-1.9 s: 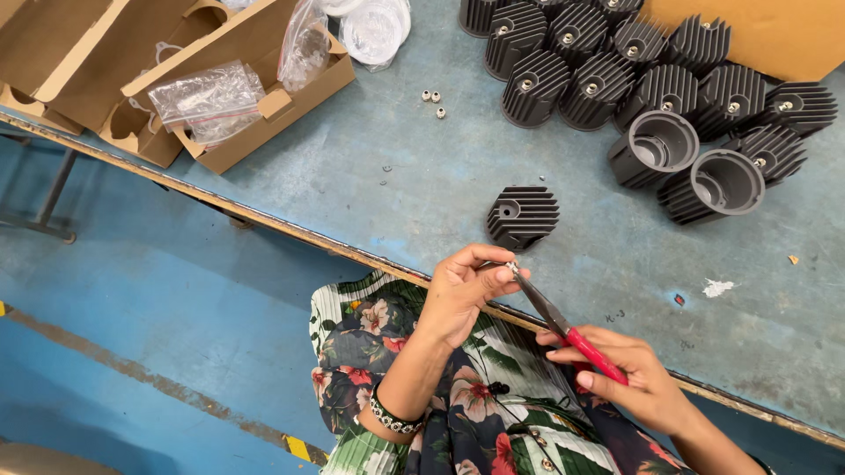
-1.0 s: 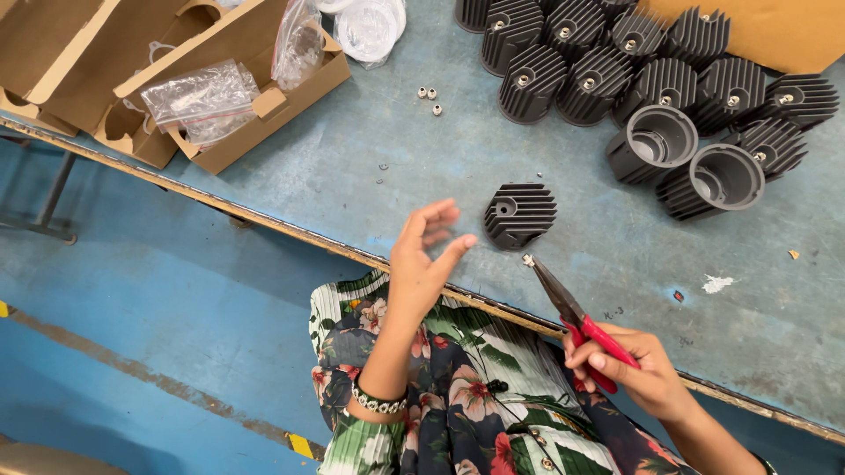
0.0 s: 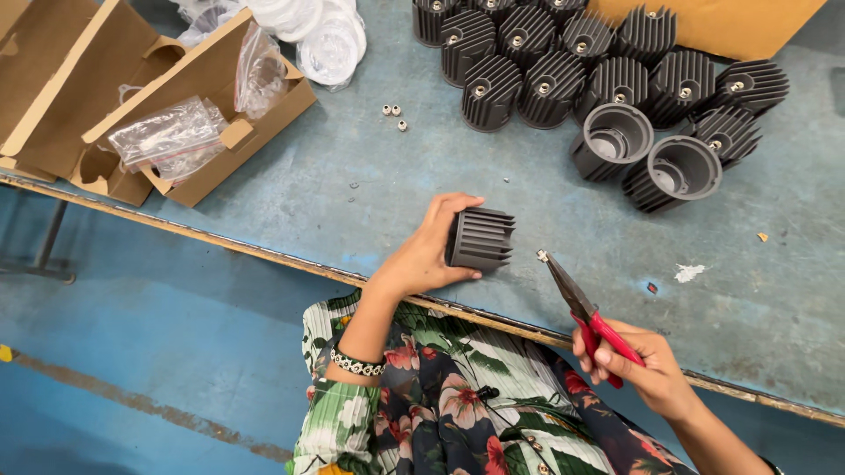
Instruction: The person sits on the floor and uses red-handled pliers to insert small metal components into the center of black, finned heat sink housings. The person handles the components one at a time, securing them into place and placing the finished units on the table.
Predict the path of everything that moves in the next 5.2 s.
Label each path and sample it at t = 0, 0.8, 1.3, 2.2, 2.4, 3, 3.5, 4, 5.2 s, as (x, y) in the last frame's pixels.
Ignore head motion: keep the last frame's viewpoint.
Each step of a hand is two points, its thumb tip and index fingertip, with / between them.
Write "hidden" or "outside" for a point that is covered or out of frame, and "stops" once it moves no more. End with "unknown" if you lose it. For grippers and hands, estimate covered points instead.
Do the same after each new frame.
red-handled pliers: (589, 314) (528, 302) (521, 297) (521, 303) (524, 305) (522, 295) (526, 295) (531, 289) (530, 297)
black finned heat sink housing: (481, 239) (462, 221) stops
small silver metal fitting: (543, 256) (485, 242) (478, 239) (477, 246) stops
left hand: (483, 280)/(483, 195) (412, 216)/(470, 192) (419, 219)/(465, 189) (433, 232)/(448, 193) (435, 232)/(448, 193) (430, 229)/(448, 192) (431, 231)/(446, 195) stops
right hand: (600, 353)/(583, 352) (535, 329)/(525, 331) (526, 326)/(525, 333) (557, 310)/(569, 358) (563, 300)/(570, 351) (525, 339)/(513, 312) (573, 326)/(554, 342) (538, 331)/(536, 300) (571, 325)/(555, 345)

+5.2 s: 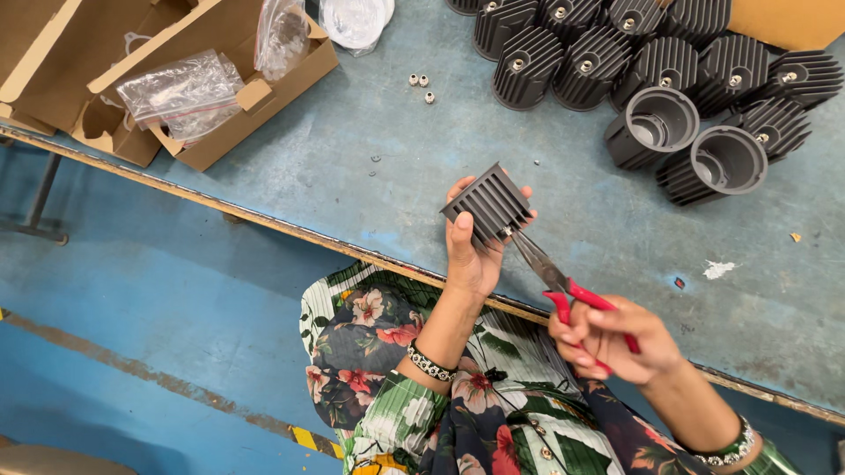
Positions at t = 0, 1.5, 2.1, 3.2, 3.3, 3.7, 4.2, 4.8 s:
right hand: (603, 318)/(585, 337) (564, 319)/(573, 297) (614, 324)/(606, 347) (559, 335)/(553, 332) (563, 319)/(565, 306) (617, 319)/(596, 334) (568, 310)/(573, 297) (604, 326)/(578, 349)

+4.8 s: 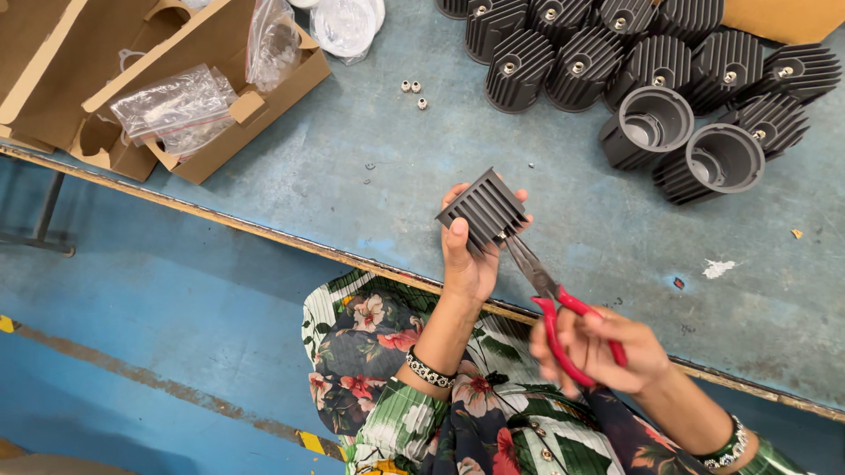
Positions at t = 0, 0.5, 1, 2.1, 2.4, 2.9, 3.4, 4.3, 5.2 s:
red-handled pliers: (549, 293) (558, 286) (551, 292) (563, 288) (556, 292) (666, 287) (671, 303) (677, 285) (596, 306)
black finned heat sink housing: (483, 212) (486, 211) (482, 213) (491, 213) (493, 213) (439, 106) (440, 36) (434, 13) (434, 13)
small silver metal fitting: (503, 235) (503, 236) (499, 237) (514, 238) hidden hidden hidden (437, 9) (437, 9)
small silver metal fitting: (416, 87) (416, 87) (416, 87) (416, 87) (416, 87) hidden hidden hidden (570, 226)
left hand: (460, 222)/(470, 185) (464, 222)/(470, 185) (458, 224)/(468, 186) (470, 225)/(472, 186) (470, 223)/(475, 182) (439, 107)/(427, 83) (447, 28)/outside (422, 90)/(428, 85) (552, 234)/(560, 218)
right hand: (597, 327)/(572, 351) (570, 318)/(561, 310) (570, 333)/(548, 339) (588, 320)/(576, 337) (575, 322)/(565, 337) (653, 321)/(637, 316) (651, 327)/(638, 323) (656, 309)/(641, 308) (623, 360)/(581, 326)

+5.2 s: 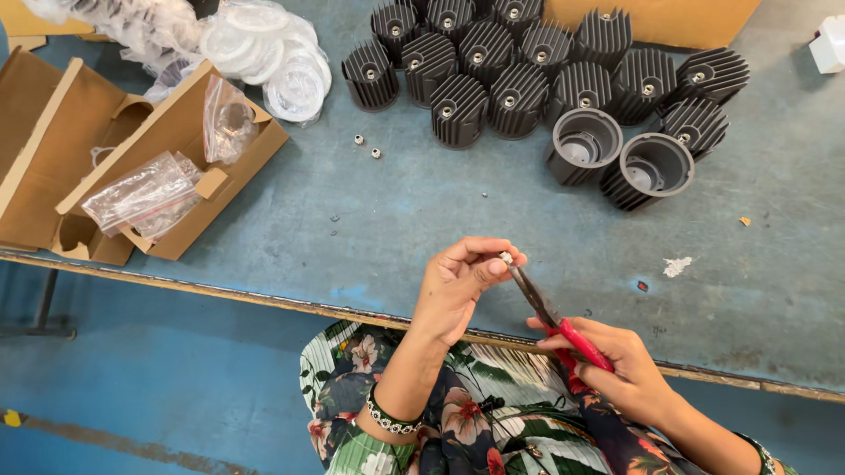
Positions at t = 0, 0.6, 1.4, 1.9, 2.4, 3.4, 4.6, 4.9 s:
red-handled pliers: (557, 325) (558, 331) (614, 328) (528, 308) (523, 304) (530, 298) (523, 299) (519, 295)
black finned heat sink housing: (584, 145) (584, 145) (535, 163) (448, 226) (455, 226) (461, 226) (455, 226) (452, 224)
small silver metal fitting: (506, 257) (502, 274) (580, 259) (469, 260) (466, 256) (479, 246) (470, 247) (466, 246)
left hand: (497, 265)/(504, 248) (494, 278)/(505, 263) (530, 160)/(514, 148) (413, 222)/(456, 199) (417, 223)/(450, 207) (437, 232)/(434, 216) stops
right hand: (591, 375)/(545, 347) (582, 375)/(556, 366) (626, 374)/(607, 368) (549, 350)/(539, 348) (544, 349)/(532, 348) (548, 341)/(536, 342) (552, 341)/(548, 350) (555, 329)/(542, 332)

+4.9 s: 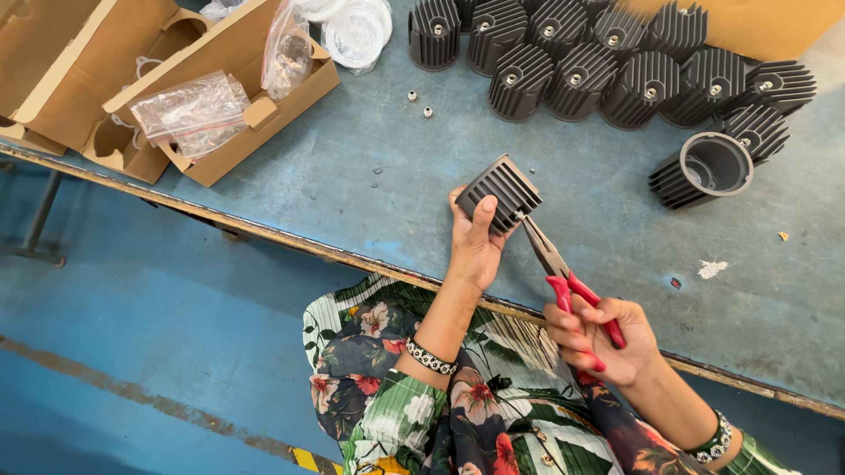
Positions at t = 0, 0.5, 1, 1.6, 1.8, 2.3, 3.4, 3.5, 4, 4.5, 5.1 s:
red-handled pliers: (561, 274) (552, 274) (566, 266) (563, 272) (559, 270) (557, 270) (632, 240) (700, 222) stops
black finned heat sink housing: (499, 195) (497, 195) (497, 196) (500, 195) (496, 195) (473, 191) (464, 194) (467, 194) (469, 197) (494, 199) (536, 216)
small silver metal fitting: (520, 215) (517, 213) (516, 218) (521, 217) (517, 216) (514, 218) (528, 212) (528, 212) (531, 213) (530, 212) (576, 207)
left hand: (486, 200)/(475, 190) (481, 199)/(475, 189) (481, 198)/(477, 187) (490, 205)/(470, 191) (483, 203)/(468, 190) (448, 191)/(470, 170) (439, 196)/(458, 170) (440, 196)/(461, 170) (436, 198)/(468, 176) (460, 207)/(463, 199) (559, 252)/(513, 182)
right hand: (597, 311)/(584, 312) (570, 328)/(545, 316) (586, 311)/(576, 295) (607, 317)/(607, 322) (605, 311)/(601, 316) (598, 324)/(562, 320) (609, 241)/(614, 216) (556, 236)/(555, 216) (532, 219)/(528, 208) (540, 219)/(538, 212) (587, 214)/(588, 200)

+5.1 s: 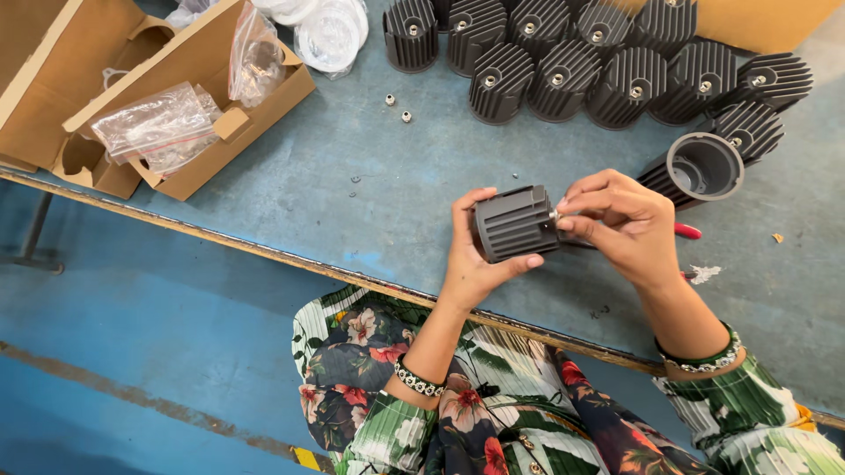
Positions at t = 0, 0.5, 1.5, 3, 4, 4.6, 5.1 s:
small silver metal fitting: (554, 215) (552, 232) (552, 230) (555, 232) (554, 230) (552, 228) (550, 223)
right hand: (567, 221)/(567, 207) (567, 237)/(566, 224) (564, 236)/(561, 220) (562, 236)/(560, 224) (566, 234)/(562, 218) stops

